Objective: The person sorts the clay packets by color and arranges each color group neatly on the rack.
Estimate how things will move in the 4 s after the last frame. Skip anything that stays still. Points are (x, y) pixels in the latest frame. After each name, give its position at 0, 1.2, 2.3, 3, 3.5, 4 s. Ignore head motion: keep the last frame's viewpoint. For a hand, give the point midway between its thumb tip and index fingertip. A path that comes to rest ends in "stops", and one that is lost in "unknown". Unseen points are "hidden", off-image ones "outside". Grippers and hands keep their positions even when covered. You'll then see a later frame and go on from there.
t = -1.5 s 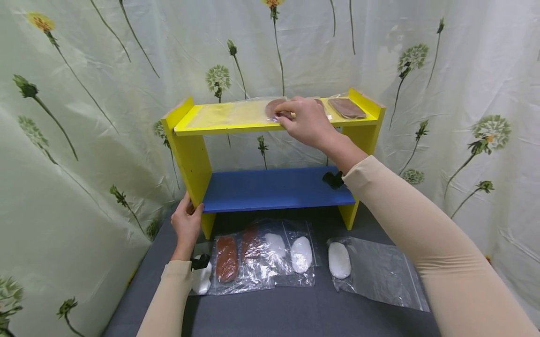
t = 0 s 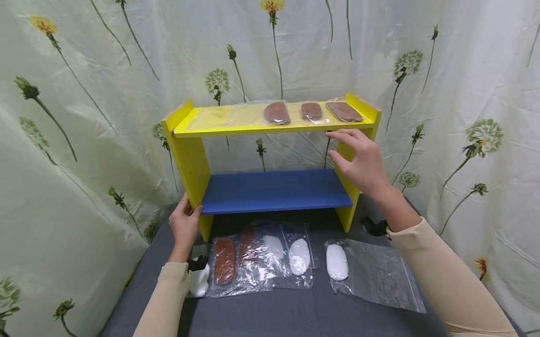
brown clay packet: (224, 261) (224, 261) (225, 261) (231, 257) (233, 255) (238, 252)
left hand: (192, 197) (192, 218) (222, 254) (229, 254) (230, 253) (235, 254)
right hand: (327, 144) (365, 180) (350, 196) stops

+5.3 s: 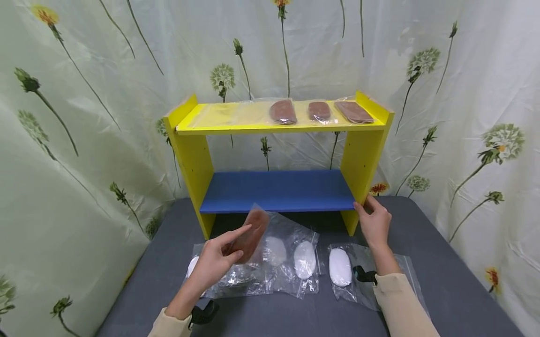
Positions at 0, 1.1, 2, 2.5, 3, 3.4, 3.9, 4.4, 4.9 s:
brown clay packet: (249, 236) (253, 186) (226, 116) (209, 91) (209, 112) (209, 112) (206, 112) stops
left hand: (243, 241) (245, 196) (217, 124) (200, 91) (198, 104) (207, 115) (203, 118) (215, 150) (238, 222)

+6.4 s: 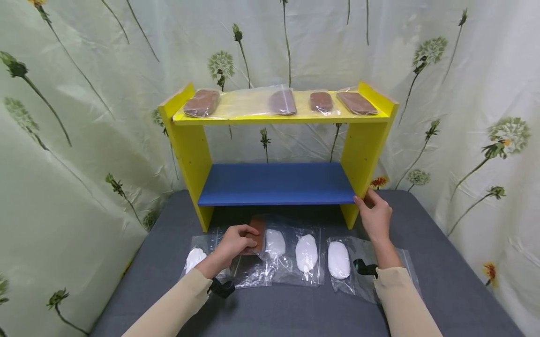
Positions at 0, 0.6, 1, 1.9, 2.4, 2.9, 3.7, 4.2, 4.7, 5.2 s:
brown clay packet: (255, 237) (256, 231) (260, 224) (265, 182) (268, 151) (254, 85) (246, 97) (247, 103) stops
left hand: (254, 240) (252, 240) (253, 235) (257, 195) (259, 163) (249, 98) (245, 91) (248, 97) (250, 97) (239, 96)

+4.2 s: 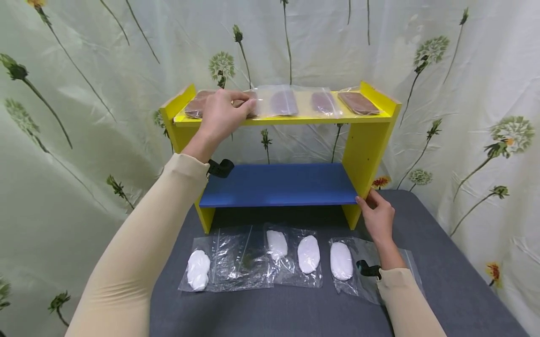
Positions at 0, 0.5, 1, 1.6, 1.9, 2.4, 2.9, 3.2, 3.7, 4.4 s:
left hand: (249, 98) (251, 98) (241, 96) (221, 144) (216, 171) (210, 208) (202, 241) (196, 255) (198, 268) (197, 261)

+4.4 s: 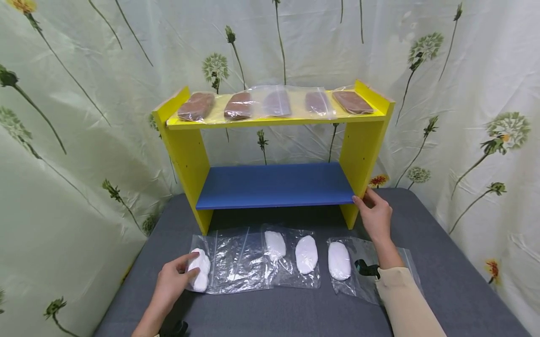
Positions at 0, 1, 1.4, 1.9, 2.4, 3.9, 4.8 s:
lumpy white clay packet: (198, 271) (208, 256) (228, 242) (245, 210) (232, 190) (230, 190) (224, 186)
left hand: (194, 264) (206, 248) (227, 239) (241, 208) (226, 185) (232, 191) (225, 190)

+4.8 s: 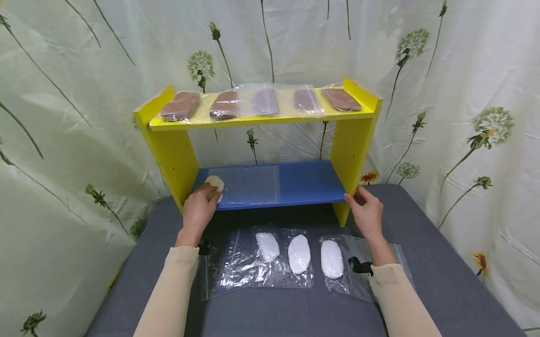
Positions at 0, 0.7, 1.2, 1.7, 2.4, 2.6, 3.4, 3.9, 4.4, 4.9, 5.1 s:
left hand: (215, 191) (203, 190) (181, 203) stops
right hand: (347, 189) (346, 189) (347, 189) (346, 188) (346, 191) (349, 193) (327, 237) (320, 253) (317, 260) (325, 261) (327, 258)

